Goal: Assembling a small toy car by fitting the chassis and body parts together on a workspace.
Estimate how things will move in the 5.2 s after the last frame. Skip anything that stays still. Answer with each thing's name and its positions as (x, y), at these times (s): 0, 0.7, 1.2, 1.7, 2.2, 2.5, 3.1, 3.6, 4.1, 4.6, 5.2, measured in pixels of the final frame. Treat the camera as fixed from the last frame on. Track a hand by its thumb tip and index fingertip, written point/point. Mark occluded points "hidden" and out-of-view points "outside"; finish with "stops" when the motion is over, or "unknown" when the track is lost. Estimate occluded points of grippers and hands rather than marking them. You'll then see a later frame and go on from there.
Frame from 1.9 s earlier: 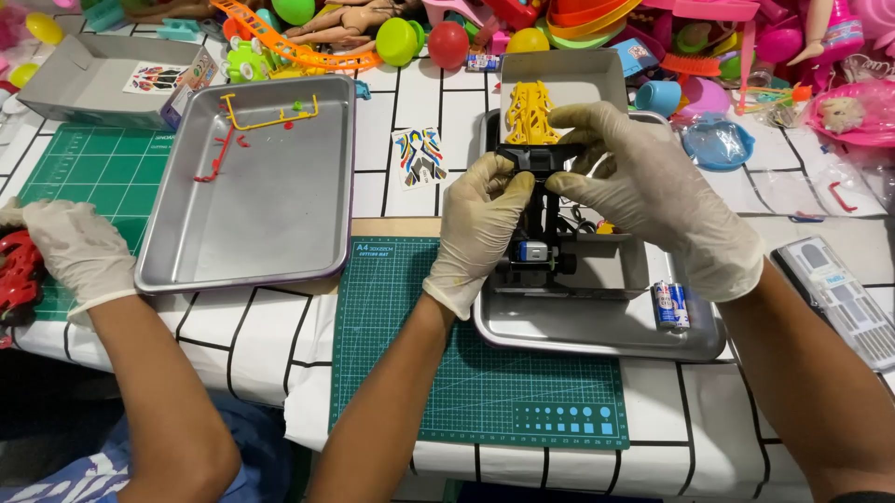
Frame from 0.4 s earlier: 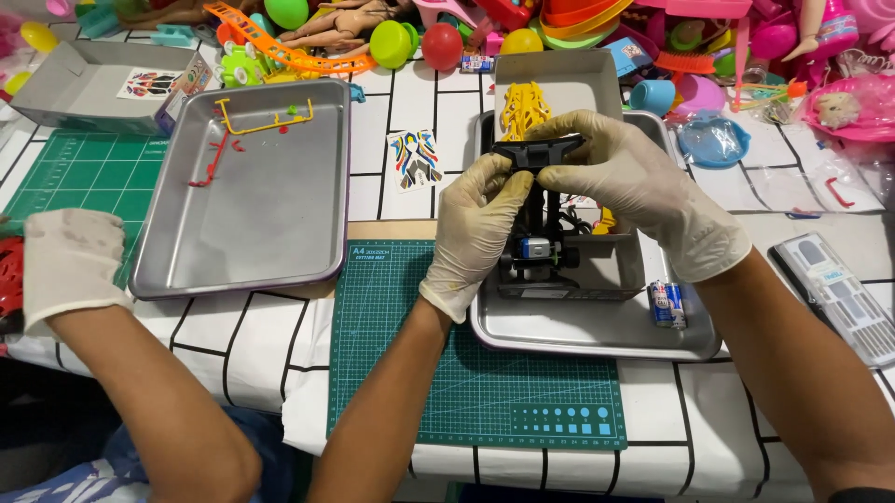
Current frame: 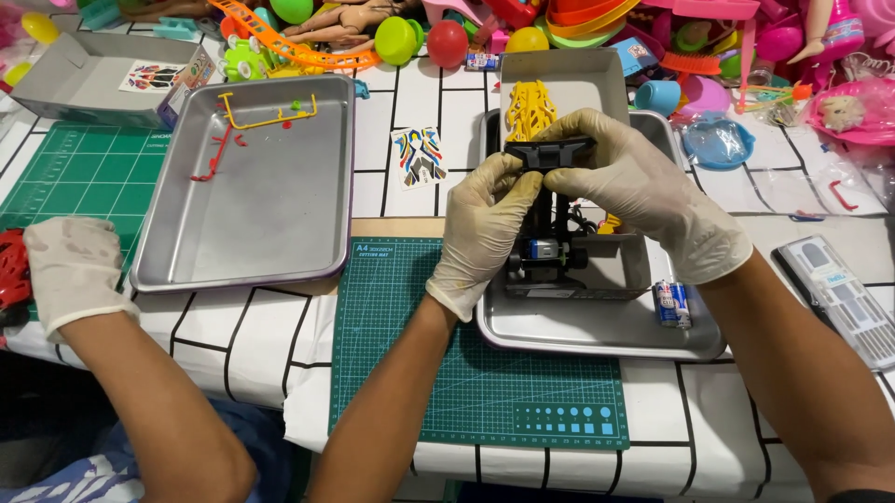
black toy car chassis: (545, 210) (543, 210) (536, 207) (530, 206) (517, 200) (519, 201) (514, 197) (517, 199) (518, 199) (522, 201) (528, 207)
small black plastic cover piece: hidden hidden hidden hidden (573, 191) (574, 187) (564, 135) (563, 141) (561, 140) (563, 151) (524, 151)
left hand: (538, 177)/(537, 167) (542, 173)/(539, 164) (529, 171)/(526, 164) (518, 169)/(519, 163) (502, 163)/(503, 160) (508, 168)/(506, 163) (500, 162)/(499, 160) (502, 164)/(499, 164) (505, 164)/(503, 165) (510, 168)/(508, 168) (516, 169)/(512, 169)
right hand: (536, 184)/(534, 137) (542, 177)/(539, 137) (550, 164)/(541, 124) (561, 156)/(557, 113) (596, 192)/(586, 174) (594, 193)/(587, 167) (583, 159)/(577, 130) (570, 160)/(567, 127) (572, 158)/(566, 121) (577, 162)/(564, 141) (559, 173)/(547, 157)

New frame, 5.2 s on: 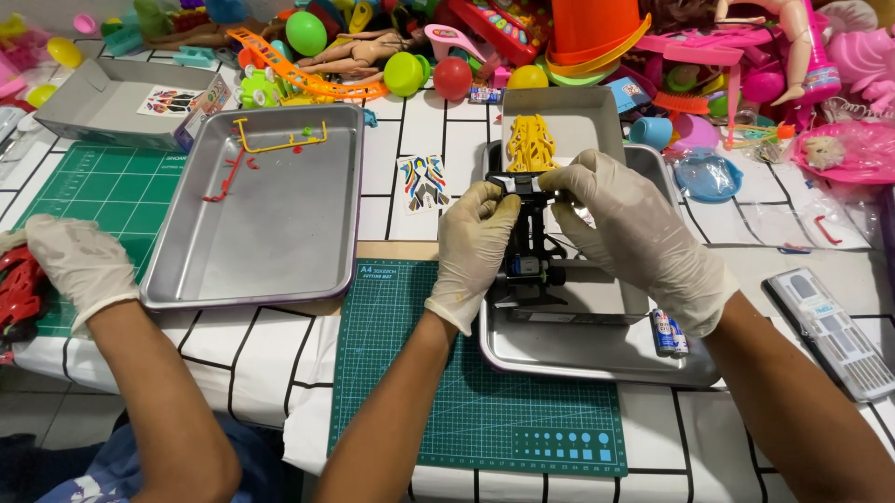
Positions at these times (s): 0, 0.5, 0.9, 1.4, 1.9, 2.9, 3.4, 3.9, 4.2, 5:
left hand: (517, 199)/(513, 198) (520, 200)/(518, 199) (534, 198)/(531, 194) (530, 195)/(527, 191) (534, 212)/(533, 193) (531, 209)/(524, 185) (530, 207)/(531, 186) (520, 206)/(519, 181) (526, 205)/(523, 179) (529, 202)/(525, 177)
right hand: (558, 204)/(547, 189) (543, 196)/(528, 165) (568, 177)/(559, 147) (556, 183)/(548, 168) (552, 189)/(541, 176) (535, 201)/(523, 199) (530, 202)/(522, 199) (534, 197)/(523, 188) stops

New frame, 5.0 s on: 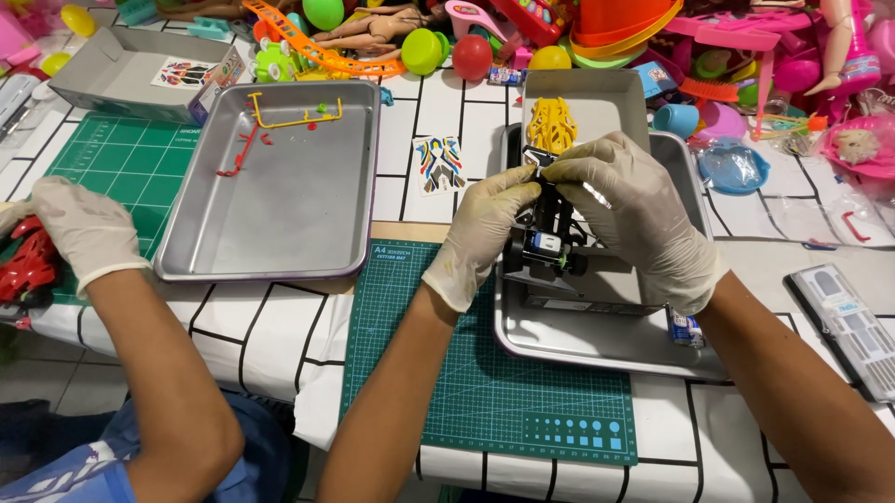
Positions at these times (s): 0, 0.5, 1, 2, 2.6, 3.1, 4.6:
left hand: (546, 186)/(543, 160) (544, 185)/(539, 162) (538, 182)/(532, 161) (542, 184)/(540, 165) (541, 168)/(542, 163) (536, 167)/(536, 162) (548, 178)/(551, 164)
right hand: (556, 180)/(547, 172) (559, 176)/(548, 168) (570, 179)/(553, 170) (568, 179)/(551, 172) (560, 177)/(546, 167) (559, 167)/(563, 155) (579, 163)/(588, 170)

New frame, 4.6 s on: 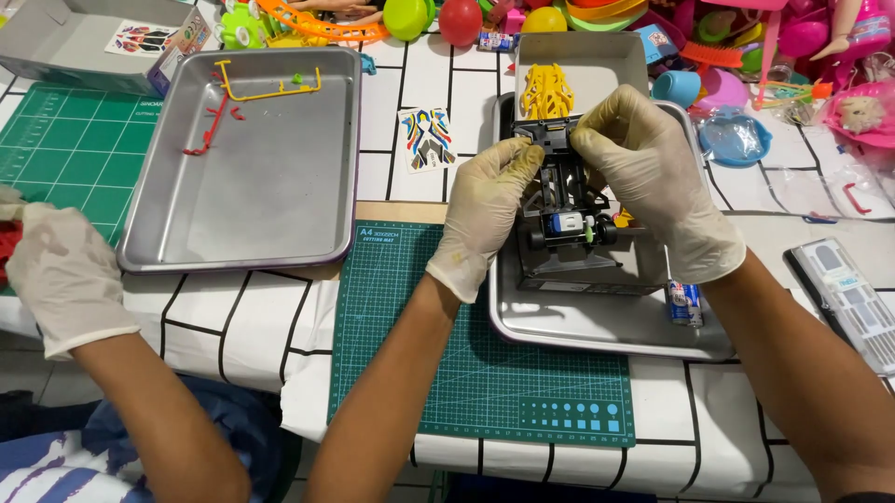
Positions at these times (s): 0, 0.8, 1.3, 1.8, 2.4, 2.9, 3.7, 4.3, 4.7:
left hand: (544, 152)/(547, 136) (540, 149)/(531, 132) (537, 148)/(542, 141) (540, 149)/(543, 156) (550, 151)/(549, 160) (535, 144)/(534, 159) (547, 148)/(547, 162) (553, 149)/(551, 166) (560, 152)/(555, 169)
right hand: (578, 135)/(588, 143) (575, 131)/(572, 123) (561, 157)/(560, 131) (550, 162)/(558, 142) (554, 165)/(558, 143) (567, 140)/(572, 122) (558, 141)/(569, 132) (567, 147)/(567, 139) (570, 147)/(567, 129)

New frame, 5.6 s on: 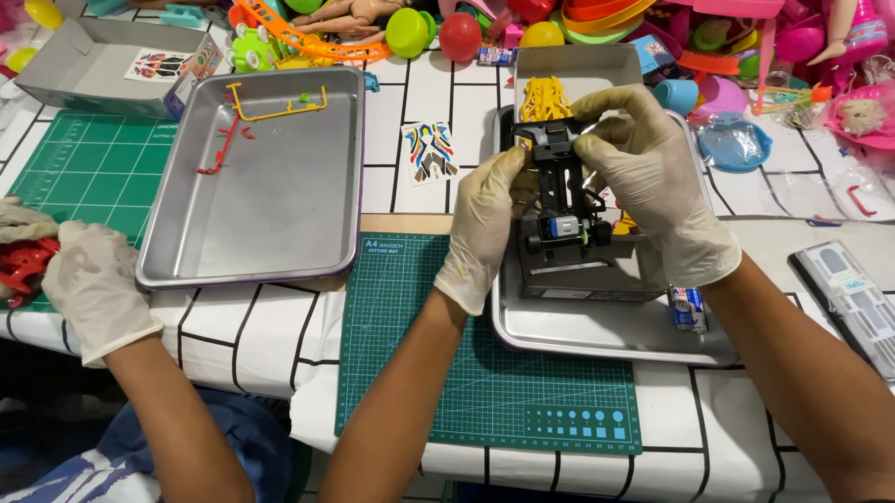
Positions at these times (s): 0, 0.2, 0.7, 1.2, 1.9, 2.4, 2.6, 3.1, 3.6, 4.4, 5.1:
black toy car chassis: (558, 193) (557, 197) (551, 203) (544, 197) (544, 201) (544, 202) (545, 199) (544, 204) (554, 212) (575, 227) (540, 197)
left hand: (515, 149)/(537, 140) (541, 155)/(555, 154) (539, 159)/(550, 159) (534, 152)/(534, 180) (534, 154)/(534, 165) (538, 171)/(535, 161) (534, 169)/(533, 159) (542, 172)/(537, 161) (552, 180)/(549, 167) (583, 195)/(576, 178) (547, 166)/(542, 152)
right hand: (579, 140)/(582, 114) (573, 147)/(569, 107) (566, 157)/(567, 127) (555, 174)/(554, 115) (561, 165)/(552, 121) (556, 167)/(554, 123) (566, 157)/(555, 118) (569, 158)/(564, 131) (607, 182)/(601, 141) (631, 179)/(636, 144) (610, 220)/(596, 219)

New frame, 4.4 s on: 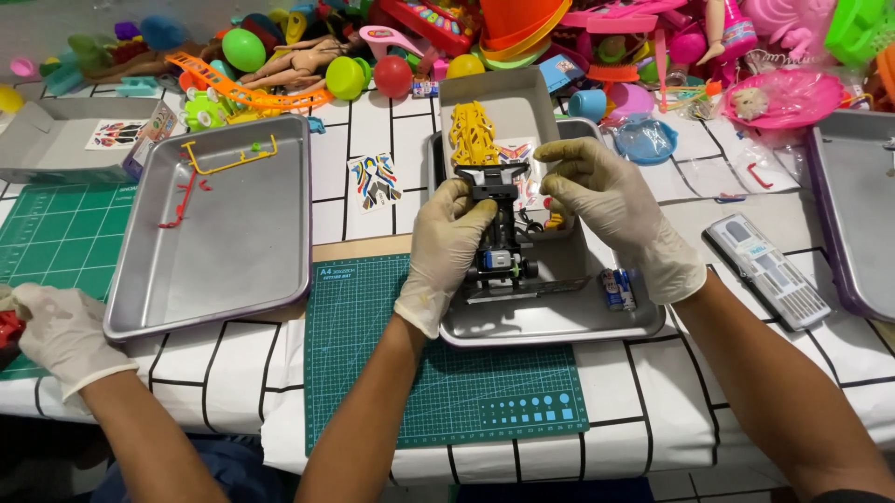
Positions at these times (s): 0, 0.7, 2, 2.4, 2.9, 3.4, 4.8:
black toy car chassis: (498, 229) (465, 206) (458, 220) (472, 225) (478, 227) (487, 230) (490, 231)
thin metal axle pin: hidden hidden (507, 179) (507, 193) (514, 192) (509, 199) (521, 194)
left hand: (498, 200)/(492, 186) (466, 179)/(461, 167) (464, 190)/(458, 167) (479, 199)/(476, 175) (477, 201)/(473, 178) (478, 208)/(473, 188) (482, 207)/(475, 187)
right hand: (538, 181)/(541, 150) (539, 219)/(526, 221) (520, 182)/(510, 173) (519, 194)/(512, 188) (530, 191)/(521, 187) (519, 203)/(515, 197) (532, 191)/(530, 190)

